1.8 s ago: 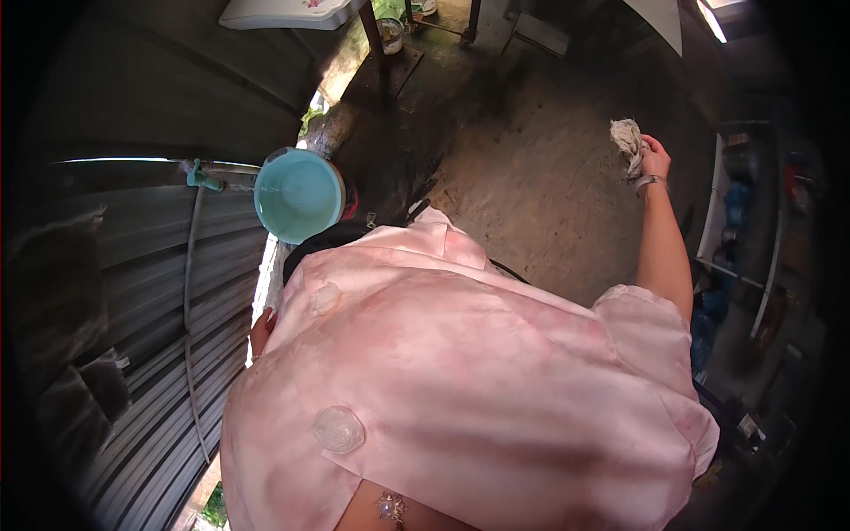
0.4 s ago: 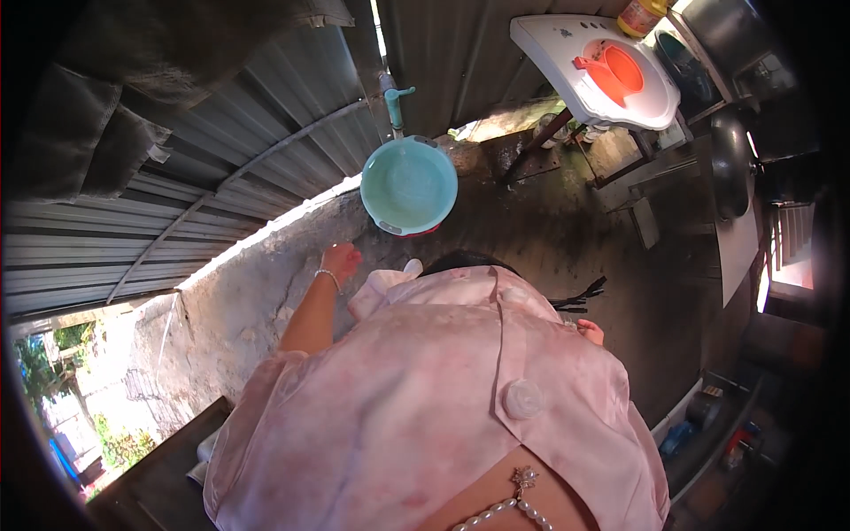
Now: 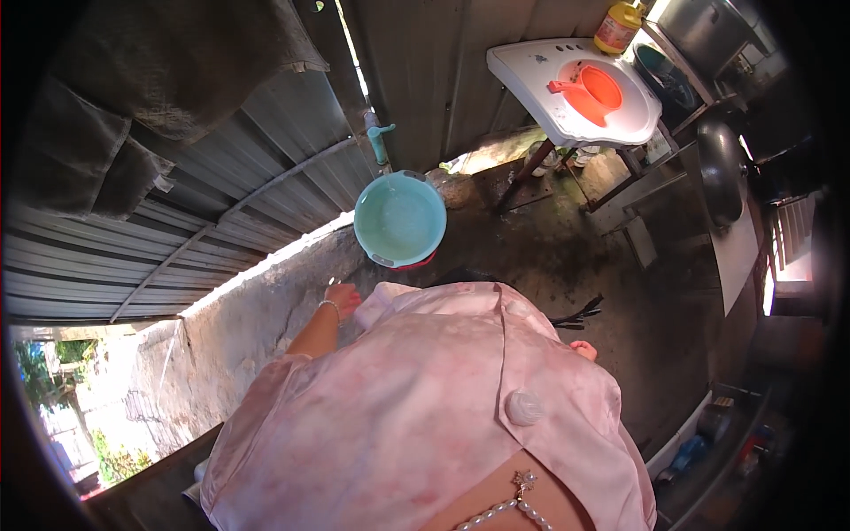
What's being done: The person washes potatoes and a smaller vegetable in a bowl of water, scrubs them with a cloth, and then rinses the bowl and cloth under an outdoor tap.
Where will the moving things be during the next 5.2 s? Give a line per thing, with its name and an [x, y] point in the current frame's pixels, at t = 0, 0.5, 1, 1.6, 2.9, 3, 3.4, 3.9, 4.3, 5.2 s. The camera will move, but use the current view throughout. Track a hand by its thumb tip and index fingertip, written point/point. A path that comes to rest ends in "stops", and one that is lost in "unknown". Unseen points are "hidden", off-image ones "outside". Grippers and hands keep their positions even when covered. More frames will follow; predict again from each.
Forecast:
crumpled grey cloth: hidden [561, 361] [548, 359] [543, 367] [589, 372] [585, 374] [578, 368] [578, 373] stops
left hand: [353, 284]/[354, 286] [365, 261]/[366, 262] [348, 267]/[347, 272] [346, 269]/[346, 269] [512, 355]/[514, 358] [514, 356]/[517, 358] [532, 312]/[538, 307] [525, 332]/[531, 319] [528, 343]/[530, 333] [521, 320]/[528, 319]
right hand: [572, 352]/[571, 344] [568, 359]/[565, 355] [563, 355]/[564, 350] [558, 363]/[559, 357] [550, 395]/[542, 365] [542, 396]/[529, 370] [539, 392]/[523, 374] [537, 402]/[530, 394] [538, 401]/[532, 393] [544, 403]/[535, 395]

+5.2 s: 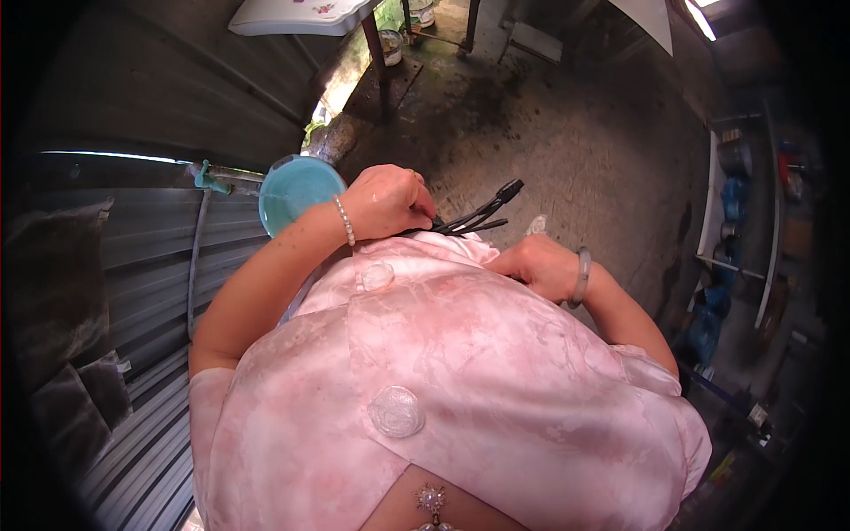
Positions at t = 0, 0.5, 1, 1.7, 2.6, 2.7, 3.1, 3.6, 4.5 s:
crumpled grey cloth: [537, 227] [548, 236] [579, 299] [628, 154] [414, 45] [379, 40] [452, 54] [423, 200] [404, 180]
left hand: [420, 221]/[429, 213] [434, 231]/[436, 229] [440, 218]/[445, 210] [453, 248]/[462, 250] [306, 215]/[313, 198] [301, 218]/[306, 201] [324, 281]/[342, 249] [337, 300]/[361, 295] [367, 264]/[371, 246]
right hand: [512, 286]/[495, 284] [514, 297]/[485, 275] [551, 286]/[531, 276] [592, 115]/[584, 113] [381, 4]/[385, 6] [345, 1]/[350, 6] [425, 20]/[410, 17] [406, 214]/[375, 210] [447, 221]/[446, 220]

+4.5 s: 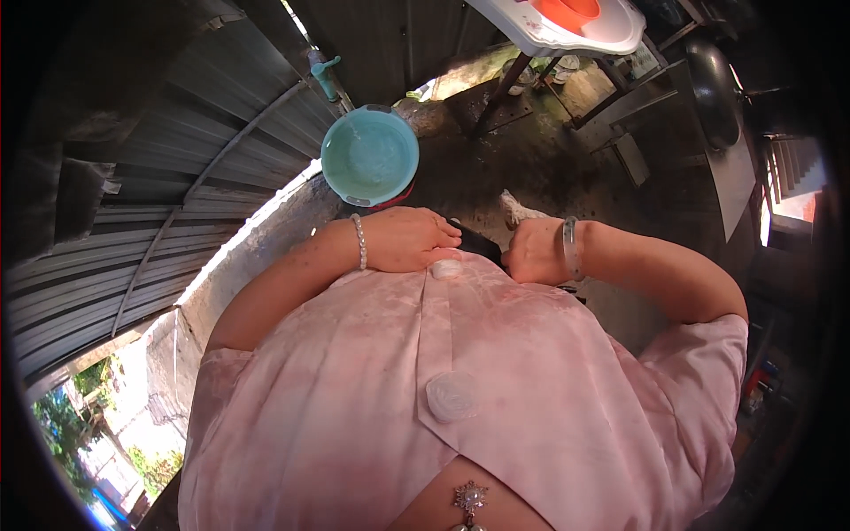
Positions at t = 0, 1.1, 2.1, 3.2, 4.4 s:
teal plastic basin: [369, 157] [369, 157] [377, 161] [371, 160] [617, 226]
crumpled grey cloth: [519, 212] hidden [464, 202] [426, 185] [611, 329]
left hand: [452, 259]/[454, 244] [347, 242]/[350, 241] [358, 203]/[353, 210] [337, 190]/[330, 187] [574, 150]/[581, 140]
right hand: [531, 267]/[529, 265] [330, 77]/[333, 64] [453, 186]/[451, 182] [423, 167]/[423, 158] [637, 307]/[651, 294]

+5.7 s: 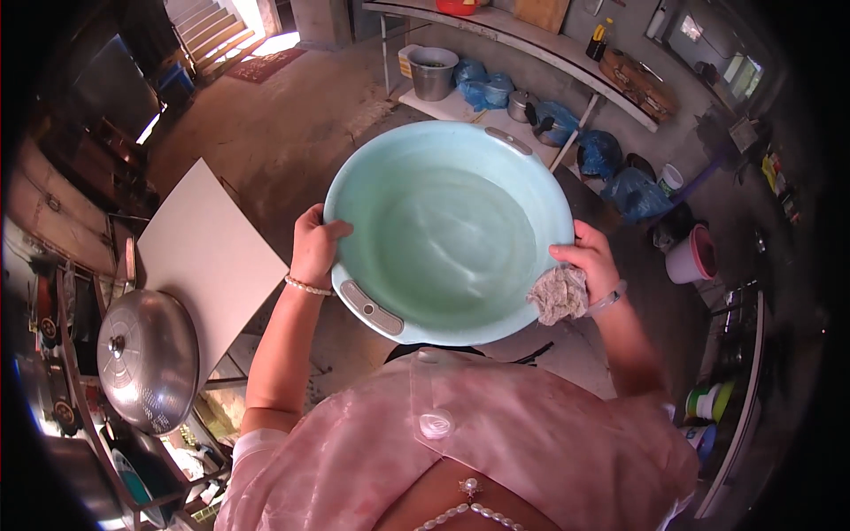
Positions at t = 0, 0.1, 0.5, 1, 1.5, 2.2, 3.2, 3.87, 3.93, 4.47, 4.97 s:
teal plastic basin: [448, 232] [447, 198] [444, 89] [441, 30] [468, 24] [495, 24] [487, 18] [459, 4] stops
crumpled grey cloth: [559, 293] [551, 259] [524, 124] [500, 69] [506, 48] [529, 55] [509, 43] [480, 23] [481, 22] [546, 36] [569, 66]
red colander with potatoes and peeler: [457, 5] [457, 5] [457, 5] [457, 5] [457, 5] [457, 5] [437, 5] [412, 3] [414, 3] outside outside
left hand: [348, 228]/[347, 215] [353, 194]/[352, 183] [373, 80]/[375, 78] [398, 25]/[403, 24] [433, 21]/[435, 22] [470, 23]/[468, 24] [422, 14]/[423, 16] [395, 11]/[396, 11] [394, 10]/[396, 11] outside/[401, 1] outside
right hand: [553, 252]/[548, 230] [546, 217]/[542, 195] [519, 99]/[517, 92] [503, 54]/[506, 54] [512, 38]/[513, 37] [534, 48]/[537, 49] [516, 42]/[516, 43] [485, 19]/[485, 24] [486, 18]/[485, 24] [554, 30]/[556, 37] [571, 72]/[574, 69]

